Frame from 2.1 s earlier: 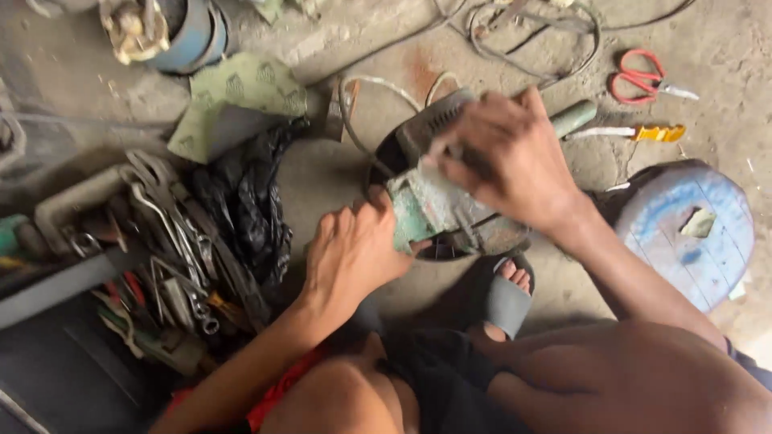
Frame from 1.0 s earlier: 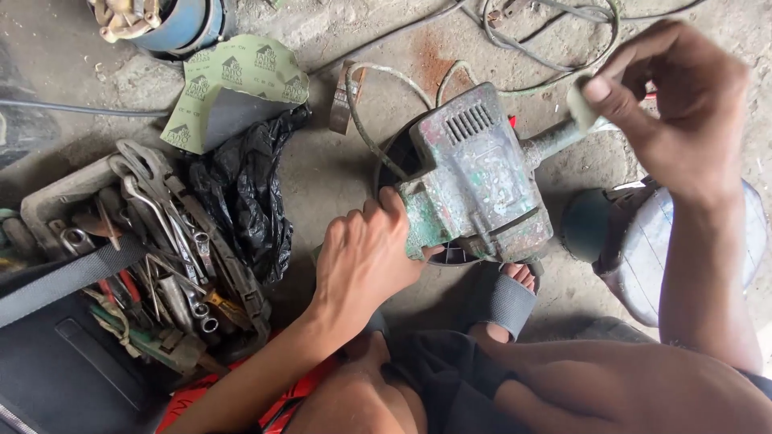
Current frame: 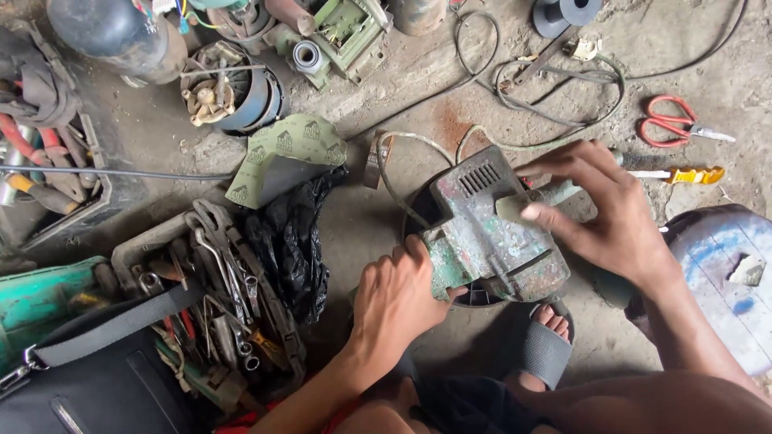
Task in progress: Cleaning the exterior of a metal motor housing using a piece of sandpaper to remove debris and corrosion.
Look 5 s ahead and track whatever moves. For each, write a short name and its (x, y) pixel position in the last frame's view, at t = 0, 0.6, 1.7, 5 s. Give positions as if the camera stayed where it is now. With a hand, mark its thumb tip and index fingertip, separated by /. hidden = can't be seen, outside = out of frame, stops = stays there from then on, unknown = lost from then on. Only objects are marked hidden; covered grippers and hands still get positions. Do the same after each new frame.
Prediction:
worn green-grey metal drill motor housing: (492, 231) (497, 234) (493, 229) (510, 223)
small torn piece of sandpaper: (513, 209) (517, 203) (495, 199) hidden
right hand: (521, 218)/(528, 172) (519, 220)/(518, 201) (510, 212)/(490, 195) outside

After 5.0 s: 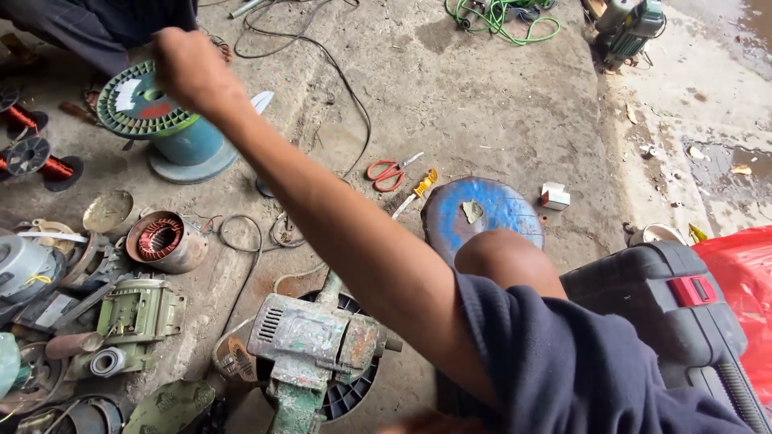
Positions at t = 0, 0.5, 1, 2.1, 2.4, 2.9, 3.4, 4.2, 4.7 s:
worn green-grey metal drill motor housing: (309, 340) (309, 340) (312, 336) (326, 339) (331, 340) (343, 337) (337, 334) (321, 321) (340, 331)
small torn piece of sandpaper: hidden hidden (253, 353) (269, 343) (285, 344) hidden hidden (292, 371) (270, 366)
right hand: (163, 69)/(147, 56) (110, 354)/(132, 345) (253, 357)/(248, 345) (277, 338)/(274, 325) (274, 345)/(269, 323) (285, 338)/(287, 323) (286, 368)/(279, 351) (302, 363)/(302, 355) (270, 360)/(267, 356)

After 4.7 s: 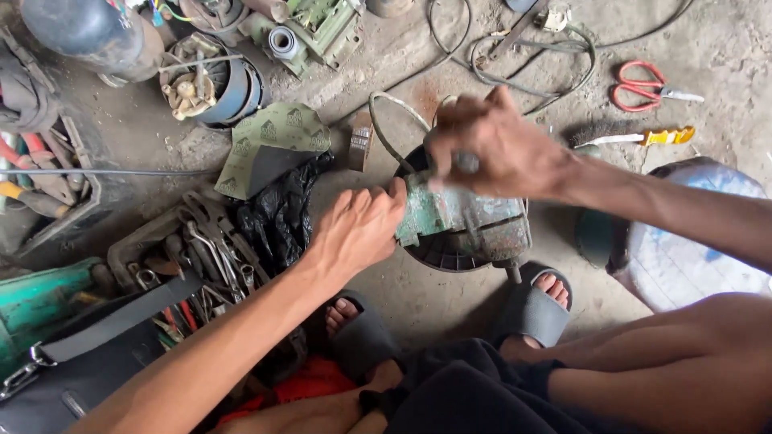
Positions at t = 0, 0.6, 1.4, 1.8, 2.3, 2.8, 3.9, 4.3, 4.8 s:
worn green-grey metal drill motor housing: (475, 203) (469, 203) (477, 197) (472, 198) (466, 202) (463, 197) (464, 200) (455, 205) (446, 207)
small torn piece of sandpaper: (432, 184) (427, 204) (449, 171) (456, 194) (451, 175) (447, 158) (454, 206) (456, 209) (436, 194)
left hand: (379, 227)/(391, 192) (381, 221)/(395, 188) (379, 223)/(389, 188) (377, 230)/(385, 191) (375, 236)/(381, 196) (378, 236)/(389, 208) (384, 238)/(393, 215) (383, 251)/(391, 208) (372, 262)/(372, 211)
right hand: (435, 180)/(437, 174) (432, 205)/(433, 197) (453, 171)/(460, 159) (465, 201)/(466, 191) (436, 174)/(450, 156) (443, 174)/(454, 147) (458, 219)/(449, 182) (458, 217)/(483, 210) (435, 205)/(464, 198)

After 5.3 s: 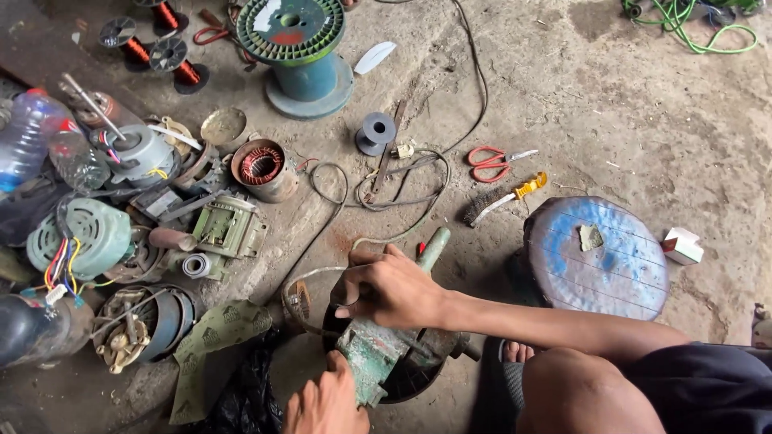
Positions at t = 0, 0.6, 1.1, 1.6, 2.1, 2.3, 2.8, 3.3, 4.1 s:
worn green-grey metal drill motor housing: (386, 323) (380, 315) (370, 313) (361, 311) (381, 307) (385, 316) (381, 313) (385, 318) (395, 325)
small torn piece of sandpaper: (341, 310) (373, 330) (390, 316) (391, 318) (392, 321) (357, 301) (366, 311) (365, 307) hidden
right hand: (344, 319)/(363, 302) (376, 341)/(393, 322) (399, 323)/(408, 306) (398, 325)/(409, 308) (391, 328)/(412, 311) (361, 310)/(381, 297) (370, 325)/(394, 307) (370, 322)/(392, 303) (376, 311)/(388, 300)

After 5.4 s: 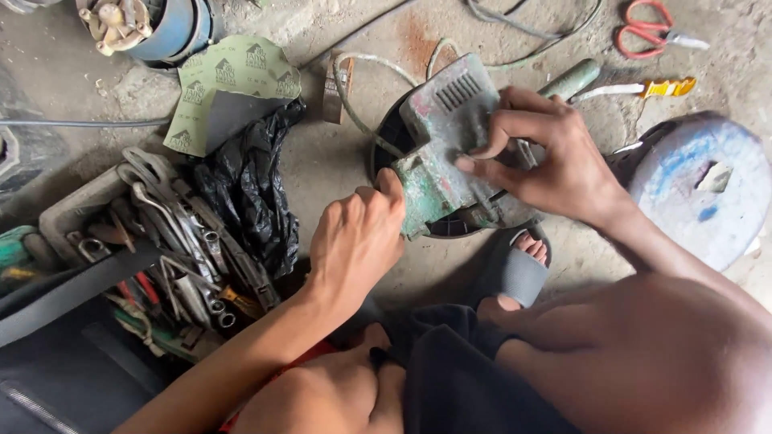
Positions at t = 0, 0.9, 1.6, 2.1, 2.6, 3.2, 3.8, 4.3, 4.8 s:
worn green-grey metal drill motor housing: (461, 154) (465, 160) (461, 160) (460, 162) (457, 171) (479, 162) (470, 160) (474, 159) (478, 159)
small torn piece of sandpaper: (463, 160) (442, 134) (438, 126) (435, 132) (398, 126) (630, 86) (574, 123) (584, 128) (583, 134)
left hand: (377, 217)/(382, 167) (373, 213)/(377, 173) (371, 218)/(372, 178) (374, 218)/(373, 178) (378, 208)/(376, 175) (378, 227)/(376, 189) (435, 244)/(373, 185) (438, 240)/(375, 193) (437, 239)/(380, 192)
right hand: (457, 167)/(504, 161) (444, 146)/(488, 147) (443, 141)/(482, 136) (437, 140)/(471, 133) (408, 122)/(427, 117) (633, 80)/(657, 73) (576, 116)/(598, 106) (587, 120)/(610, 106) (585, 125)/(607, 108)

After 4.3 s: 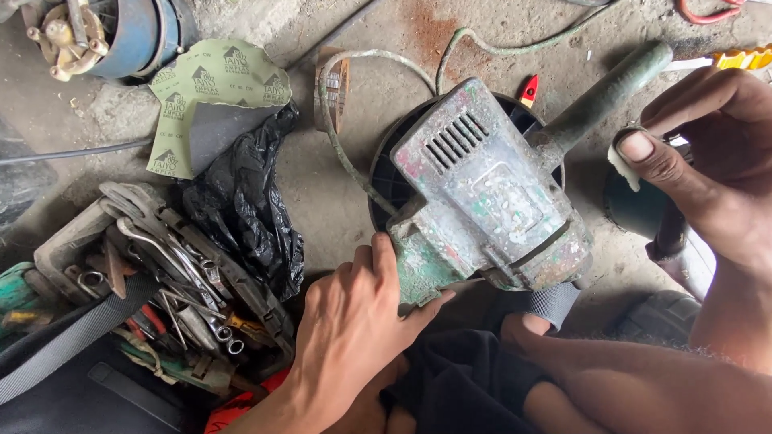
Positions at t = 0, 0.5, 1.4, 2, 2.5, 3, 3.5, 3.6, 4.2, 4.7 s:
worn green-grey metal drill motor housing: (485, 193) (489, 192) (476, 194) (478, 173) (480, 189) (466, 186) (453, 186) (450, 186) (445, 186) (425, 194)
small torn piece of sandpaper: (624, 159) (622, 165) (453, 244) (450, 236) (572, 121) (484, 137) (531, 178) (502, 150) (489, 108) outside
left hand: (444, 287)/(370, 235) (442, 286)/(375, 235) (441, 277)/(374, 231) (434, 280)/(380, 225) (434, 281)/(374, 227) (423, 277)/(365, 227) (419, 285)/(356, 234) (416, 282)/(355, 235) (414, 282)/(352, 231) (406, 286)/(344, 248)
right hand: (628, 148)/(661, 134) (625, 154)/(656, 135) (450, 242)/(478, 238) (446, 245)/(477, 233) (564, 118)/(601, 106) (484, 152)/(533, 140) (522, 186)/(564, 174) (493, 160)/(537, 148) (488, 118)/(511, 106) outside

